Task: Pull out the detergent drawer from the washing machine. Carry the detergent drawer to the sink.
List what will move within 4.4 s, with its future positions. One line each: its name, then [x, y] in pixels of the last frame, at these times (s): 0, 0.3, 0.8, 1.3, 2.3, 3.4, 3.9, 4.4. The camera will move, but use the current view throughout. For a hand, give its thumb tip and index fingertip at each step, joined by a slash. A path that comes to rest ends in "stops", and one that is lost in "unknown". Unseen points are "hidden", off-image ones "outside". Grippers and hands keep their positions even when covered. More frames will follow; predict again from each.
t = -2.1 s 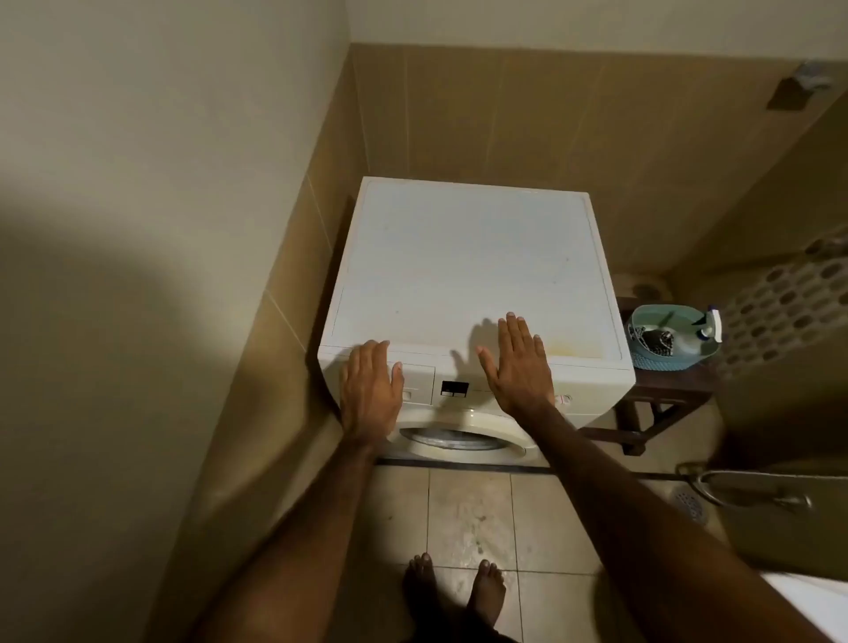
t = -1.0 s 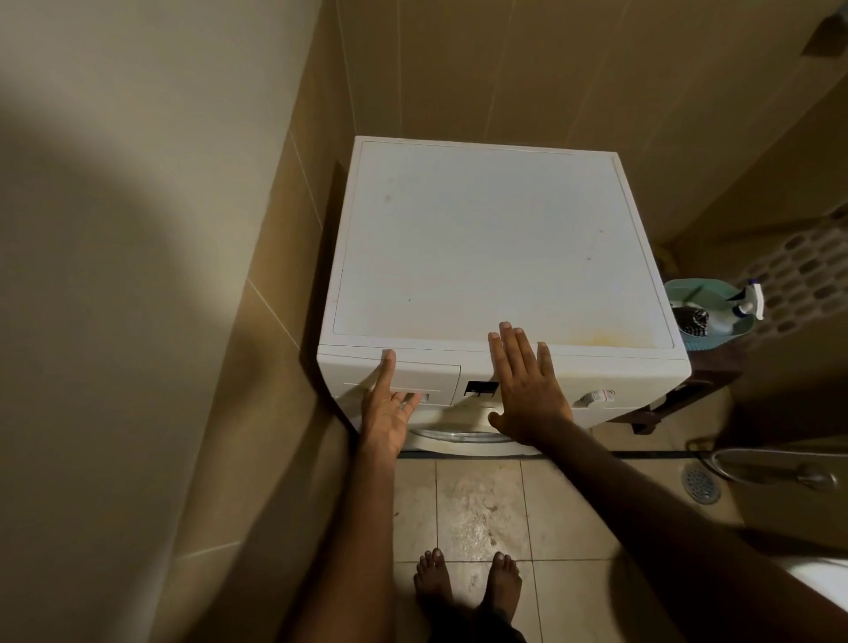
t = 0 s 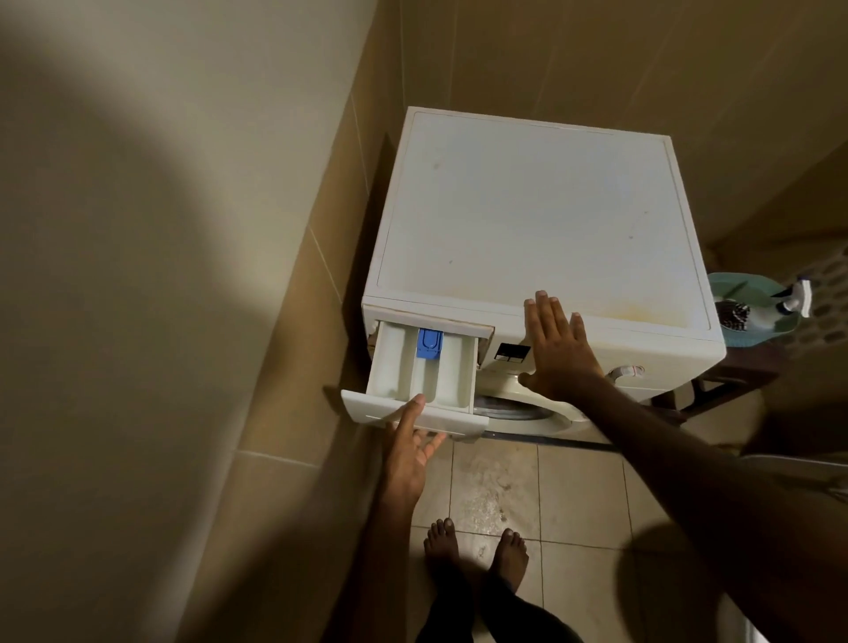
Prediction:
white detergent drawer with blue insert: [421, 375] [421, 375] [418, 375] [419, 387] [712, 586] outside hidden hidden
left hand: [425, 404]/[411, 403] [420, 401]/[409, 403] [415, 398]/[412, 403] [412, 423]/[410, 421] [687, 639]/[631, 579] outside unknown
right hand: [517, 374]/[535, 303] [478, 364]/[473, 336] [423, 369]/[432, 336] [424, 385]/[427, 352] [764, 636]/[722, 613] outside unknown

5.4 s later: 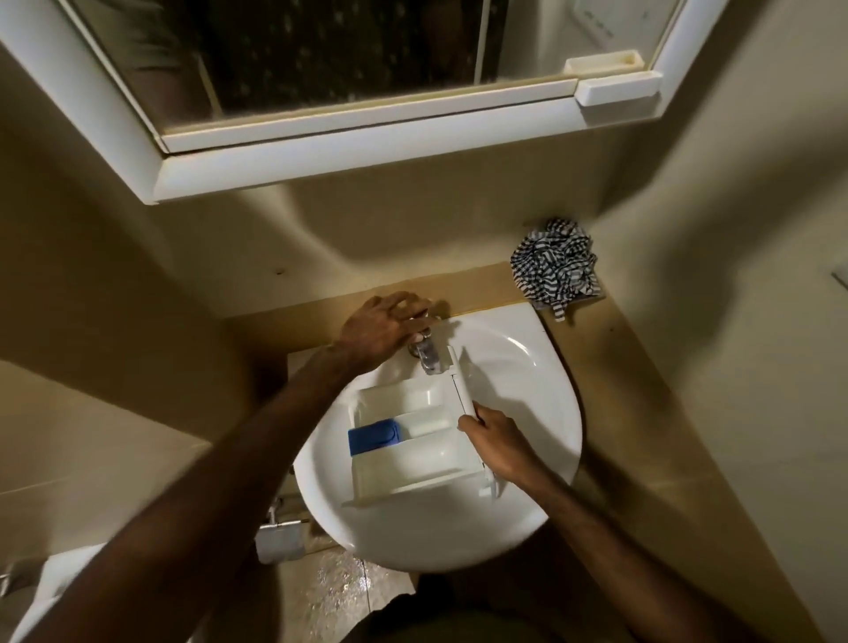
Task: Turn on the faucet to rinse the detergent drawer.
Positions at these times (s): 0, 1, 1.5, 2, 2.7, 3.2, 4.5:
white detergent drawer with blue insert: [413, 435] [420, 430] [421, 432] [409, 430] [415, 431] [424, 421] [428, 421]
left hand: [415, 333]/[433, 312] [421, 417]/[431, 396] [426, 412]/[436, 401] [432, 421]/[441, 415] [422, 418]/[441, 387] [423, 411]/[446, 392] [424, 407]/[454, 394]
right hand: [463, 420]/[462, 430] [462, 433]/[458, 425] [463, 438]/[456, 416] [457, 438]/[454, 408] [458, 443]/[454, 409] [466, 444]/[462, 403] [466, 446]/[473, 404]

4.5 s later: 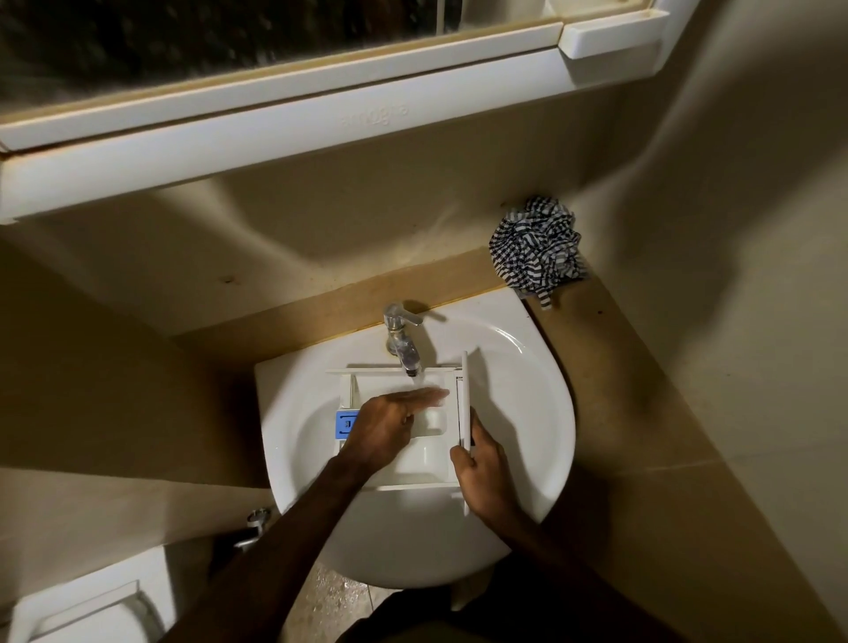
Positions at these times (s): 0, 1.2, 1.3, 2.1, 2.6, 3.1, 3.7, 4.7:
white detergent drawer with blue insert: [413, 427] [407, 440] [408, 442] [408, 444] [419, 444] [419, 444] [415, 445] [424, 447]
left hand: [408, 412]/[439, 395] [382, 416]/[392, 409] [394, 419]/[403, 411] [417, 386]/[412, 383] [420, 398]/[407, 385] [426, 388]/[406, 388] [411, 395]/[403, 383] [419, 399]/[411, 386]
right hand: [456, 451]/[460, 403] [459, 440]/[452, 410] [460, 435]/[452, 413] [460, 424]/[466, 431] [471, 423]/[472, 424] [470, 419]/[467, 412] [458, 430]/[452, 429] [468, 429]/[459, 419]

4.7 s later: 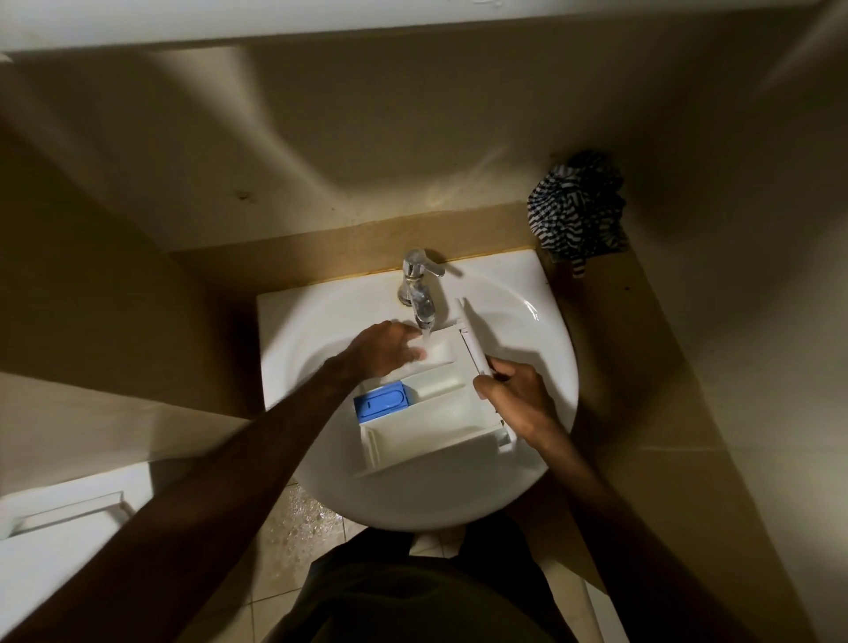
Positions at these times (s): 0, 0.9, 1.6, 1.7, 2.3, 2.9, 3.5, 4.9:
white detergent drawer with blue insert: [427, 399] [446, 389] [476, 385] [480, 382] [491, 376] [489, 378] [481, 372] [480, 369]
left hand: [425, 351]/[417, 338] [447, 340]/[397, 341] [439, 340]/[416, 352] [430, 341]/[414, 352] [429, 333]/[424, 354] [418, 322]/[422, 343] [417, 326]/[423, 326] [415, 344]/[421, 339]
right hand: [478, 388]/[467, 376] [500, 380]/[498, 380] [535, 371]/[540, 376] [540, 366]/[540, 369] [545, 350]/[542, 349] [554, 370]/[548, 362] [545, 396]/[532, 382] [541, 387]/[536, 360]

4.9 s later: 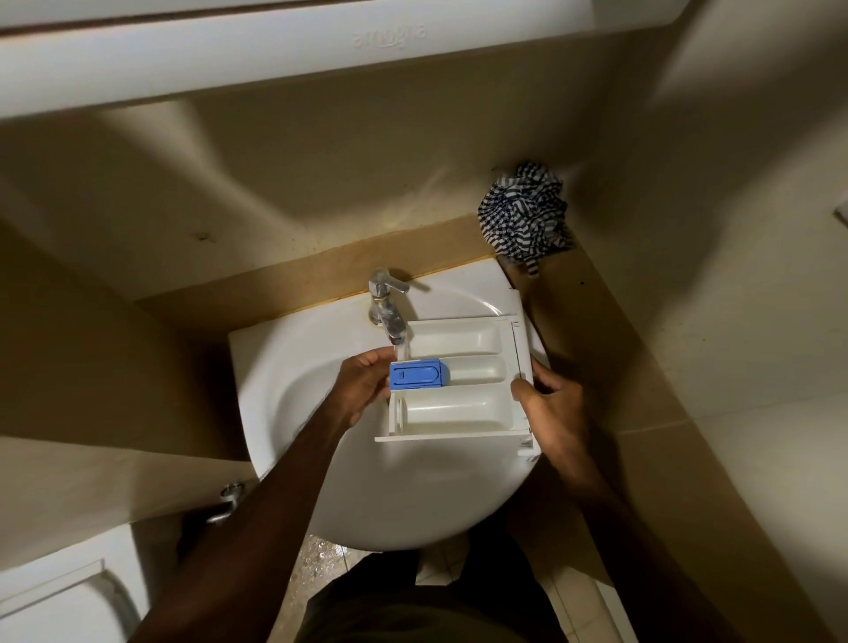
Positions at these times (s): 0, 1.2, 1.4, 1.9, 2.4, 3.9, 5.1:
white detergent drawer with blue insert: [457, 378] [432, 377] [434, 380] [421, 396] [420, 405] [407, 404] [407, 404]
left hand: [392, 362]/[398, 357] [364, 346]/[373, 365] [362, 366]/[372, 378] [358, 383]/[369, 380] [354, 341]/[383, 359] [376, 400]/[388, 365] [368, 402]/[381, 357]
right hand: [515, 387]/[509, 361] [491, 398]/[491, 367] [482, 403]/[495, 373] [466, 410]/[502, 393] [442, 437]/[434, 420] [417, 408]/[415, 368] [418, 425]/[400, 377]

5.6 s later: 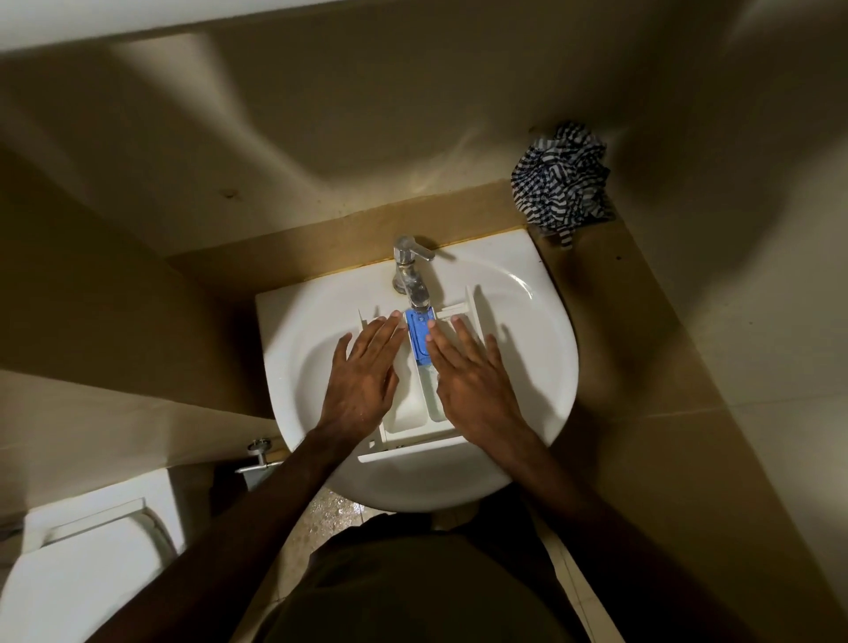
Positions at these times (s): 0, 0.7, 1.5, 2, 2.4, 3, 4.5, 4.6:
left hand: [388, 370]/[397, 326] [384, 373]/[397, 327] [382, 375]/[396, 330] [383, 373]/[395, 331] [381, 372]/[395, 330] [384, 372]/[395, 331] [387, 376]/[397, 366] [387, 377]/[397, 368]
right hand: [443, 378]/[429, 338] [408, 398]/[419, 359] [405, 414]/[426, 400] [405, 417]/[434, 410] [398, 402]/[422, 373] [407, 413]/[422, 392] [413, 403]/[425, 380] [407, 395]/[421, 359]

